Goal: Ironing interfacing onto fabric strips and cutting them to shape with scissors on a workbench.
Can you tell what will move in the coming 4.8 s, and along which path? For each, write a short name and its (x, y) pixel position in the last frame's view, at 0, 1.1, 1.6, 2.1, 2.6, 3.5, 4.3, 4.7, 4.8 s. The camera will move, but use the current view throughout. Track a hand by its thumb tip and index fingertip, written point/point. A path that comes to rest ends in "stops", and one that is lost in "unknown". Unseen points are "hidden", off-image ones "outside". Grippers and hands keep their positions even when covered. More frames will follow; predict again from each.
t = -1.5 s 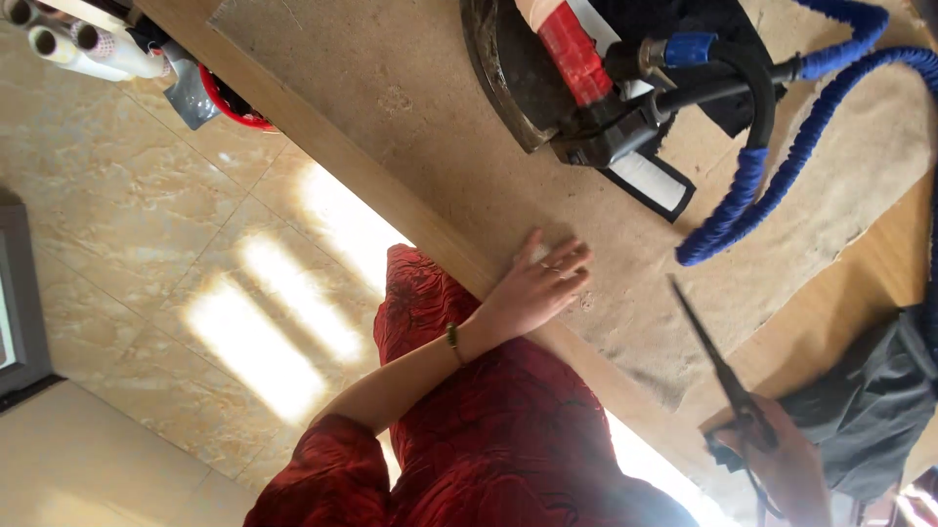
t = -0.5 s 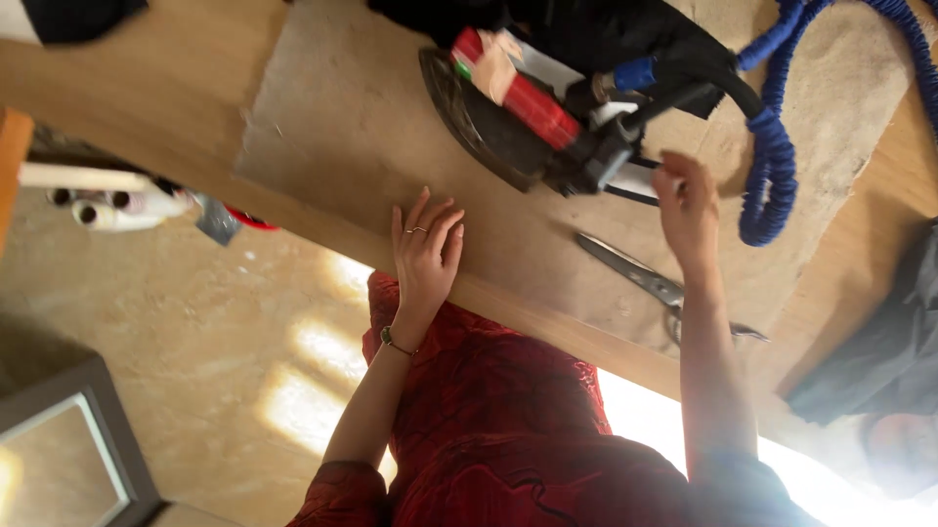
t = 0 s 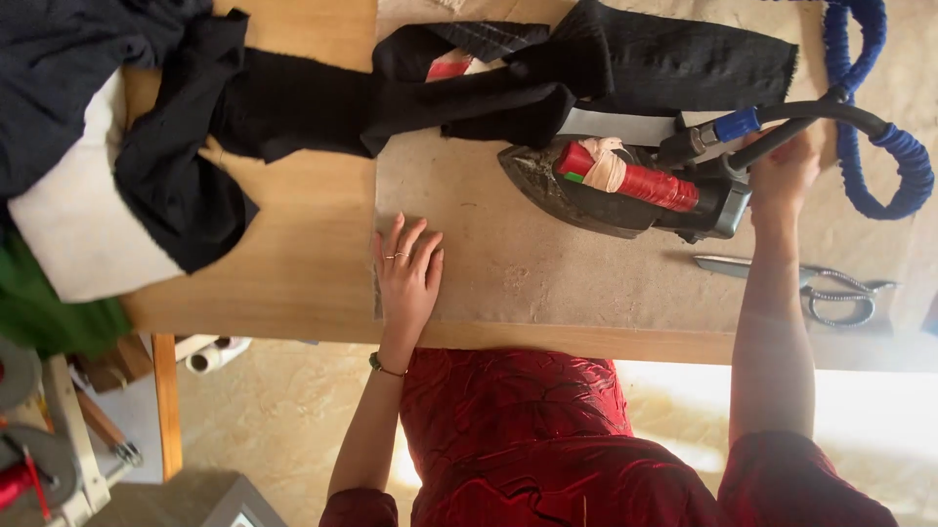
large metal tailor scissors: (803, 277) (803, 277) (803, 277) (803, 277) (803, 277) (755, 311) (506, 247) (501, 219) (500, 219)
steam iron with red handle: (627, 190) (617, 192) (628, 216) (726, 166) (744, 162) (728, 163) stops
long black fabric piece: (542, 73) (542, 73) (489, 105) (488, 108) (487, 102) (480, 84) stops
left hand: (440, 249)/(442, 239) (415, 47)/(397, 56) (485, 148)/(492, 139) (492, 146)/(485, 131) (487, 142)/(481, 132) (484, 147)/(477, 132) (472, 129)/(481, 102) stops
right hand: (758, 140)/(764, 137) (593, 200)/(621, 171) (650, 198)/(650, 217) (717, 138)/(756, 157) (755, 147)/(805, 129) (766, 343)/(771, 314) (513, 269)/(499, 254) (496, 247)/(484, 234) (499, 247)/(487, 235)

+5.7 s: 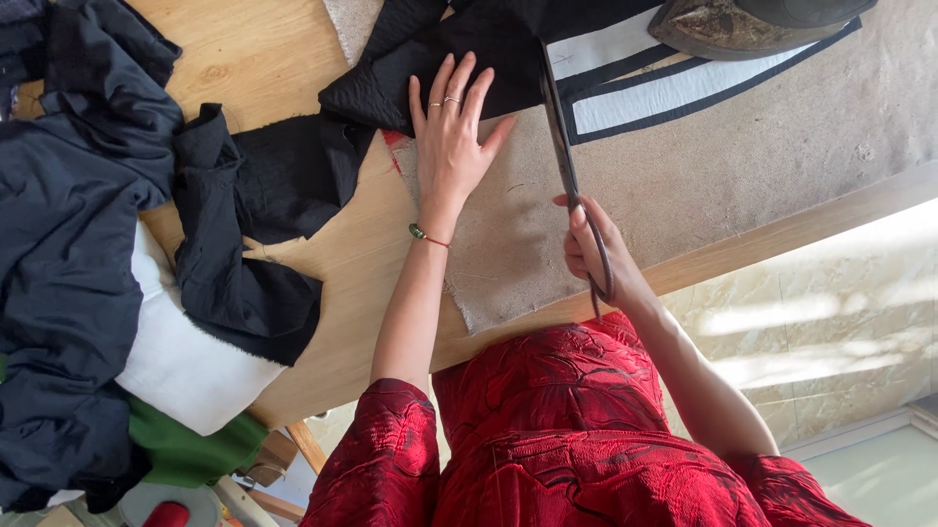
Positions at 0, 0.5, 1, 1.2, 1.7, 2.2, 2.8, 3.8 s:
large metal tailor scissors: (570, 187) (690, 233) (877, 189) outside outside stops
long black fabric piece: (462, 44) (434, 51) (375, 106) (410, 152) (454, 169) (424, 344) (516, 236) (507, 235)
left hand: (509, 111)/(490, 72) (462, 79)/(467, 80) (349, 45)/(340, 126) (434, 205)/(401, 194) (447, 323)/(447, 308) (430, 468)/(450, 418) (450, 228)/(436, 226) (604, 285)/(581, 247)
right hand: (575, 211)/(555, 209) (669, 265)/(675, 227) (839, 226)/(849, 183) outside (903, 118)/outside (558, 205)/(542, 201) (741, 158)/(748, 149) (787, 212)/(803, 180)

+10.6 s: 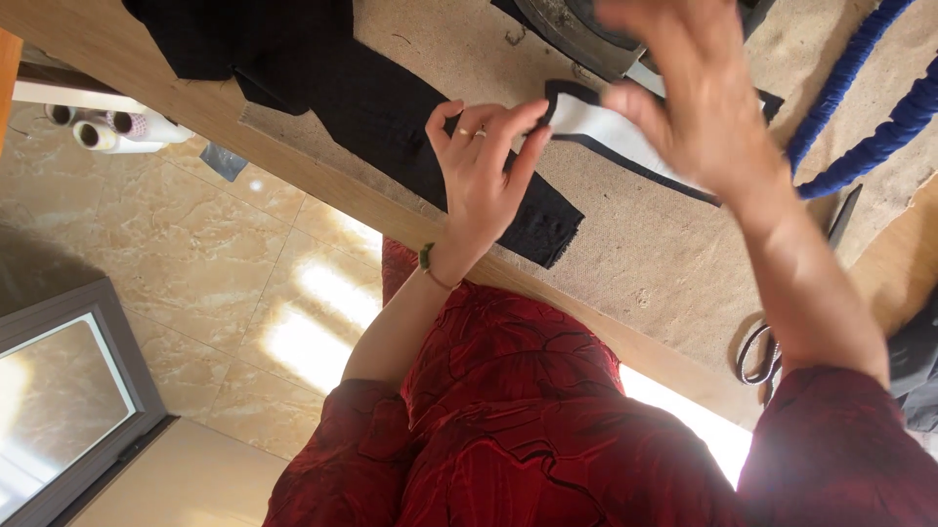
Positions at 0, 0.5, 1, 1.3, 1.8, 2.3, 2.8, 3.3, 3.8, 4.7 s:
large metal tailor scissors: (835, 242) (835, 242) (835, 242) (835, 242) (835, 242) (835, 242) (835, 242) (835, 242) (835, 242) (798, 296)
curved black strip with white interfacing: (630, 139) (513, 163) (501, 177) (455, 147) (479, 165) (461, 141) stops
left hand: (545, 125)/(539, 105) (385, 135)/(369, 117) (424, 180)/(420, 166) (457, 206)/(438, 121) (384, 121)/(382, 101) (375, 81)/(360, 55) (307, 68)/(299, 49) (399, 168)/(395, 117) (414, 185)/(416, 126) (433, 186)/(413, 128)

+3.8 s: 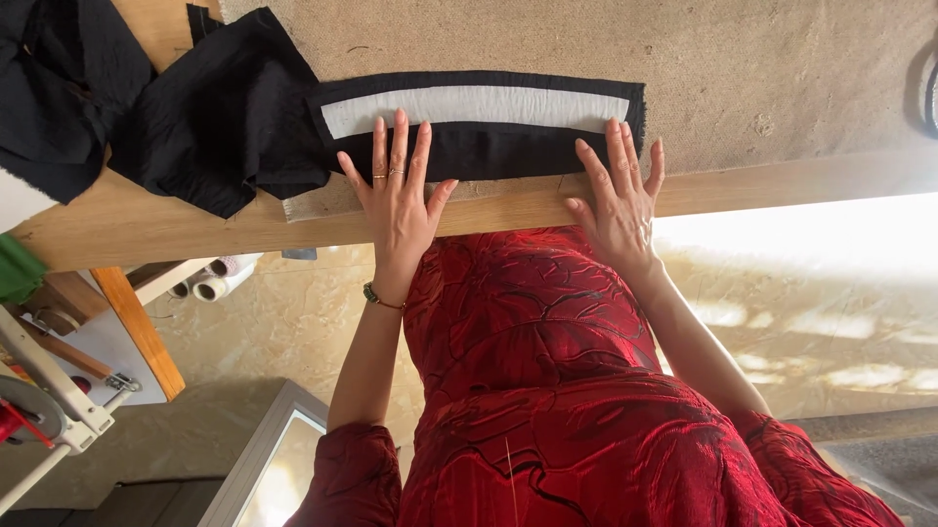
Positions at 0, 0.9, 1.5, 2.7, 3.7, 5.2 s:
large metal tailor scissors: (931, 91) outside outside (846, 176) (741, 173) (751, 155)
left hand: (460, 176)/(429, 122) (477, 164)/(427, 125) (431, 136)/(371, 115) (585, 115)/(566, 105) (463, 107)/(406, 107) unknown

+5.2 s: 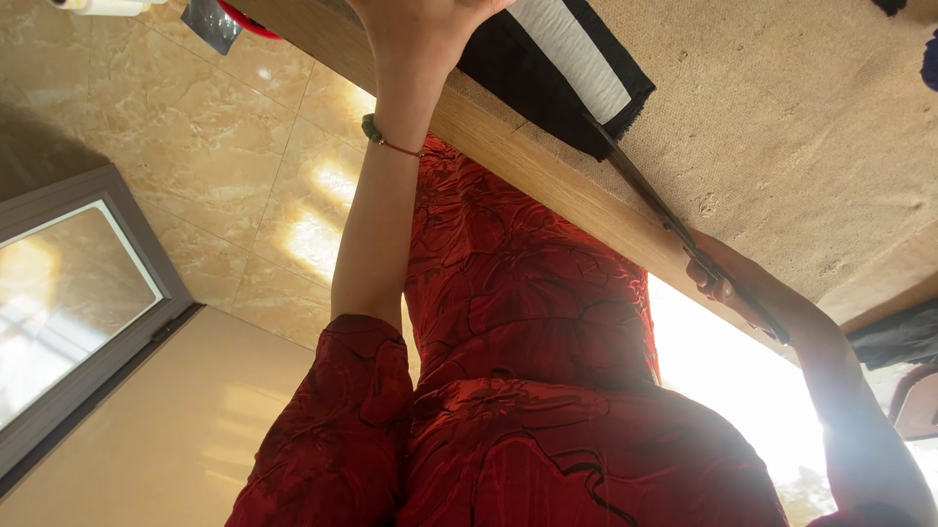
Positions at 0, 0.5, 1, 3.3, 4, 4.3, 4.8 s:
large metal tailor scissors: (677, 230) (675, 230) (677, 222) (624, 179) (625, 175) (626, 173) (634, 171)
right hand: (747, 247)/(691, 218) (734, 235)/(700, 218) (707, 255)/(692, 242) (640, 216)/(605, 196) (641, 218)/(606, 200) (639, 201)/(616, 210) (655, 211)/(615, 194)

